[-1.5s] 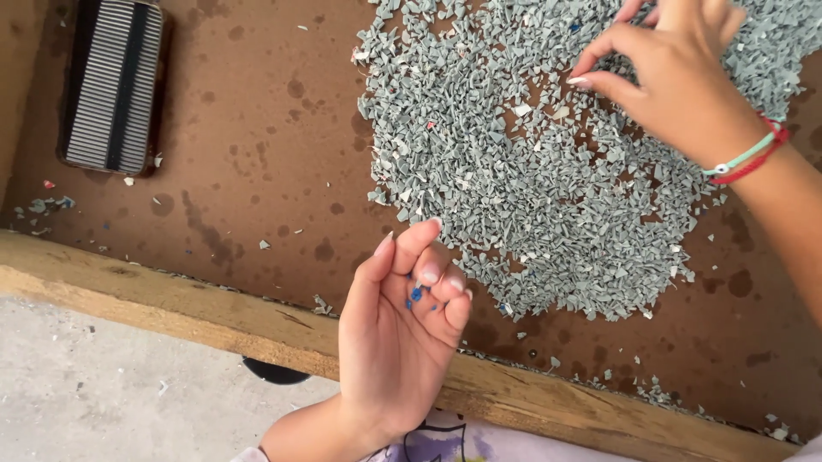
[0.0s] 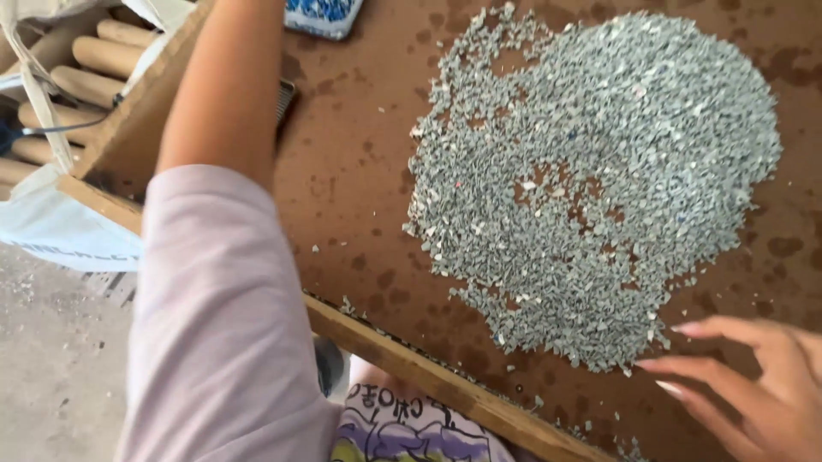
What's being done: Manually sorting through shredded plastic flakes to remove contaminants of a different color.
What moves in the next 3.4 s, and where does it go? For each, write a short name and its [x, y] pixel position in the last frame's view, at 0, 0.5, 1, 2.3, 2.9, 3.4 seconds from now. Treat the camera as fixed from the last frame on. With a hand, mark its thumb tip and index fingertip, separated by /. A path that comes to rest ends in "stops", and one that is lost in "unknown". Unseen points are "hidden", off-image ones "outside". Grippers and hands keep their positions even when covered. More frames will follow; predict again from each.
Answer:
right hand: [671, 387]/[653, 359] [682, 378]/[660, 354] [628, 425]/[655, 418] [680, 299]/[688, 292] stops

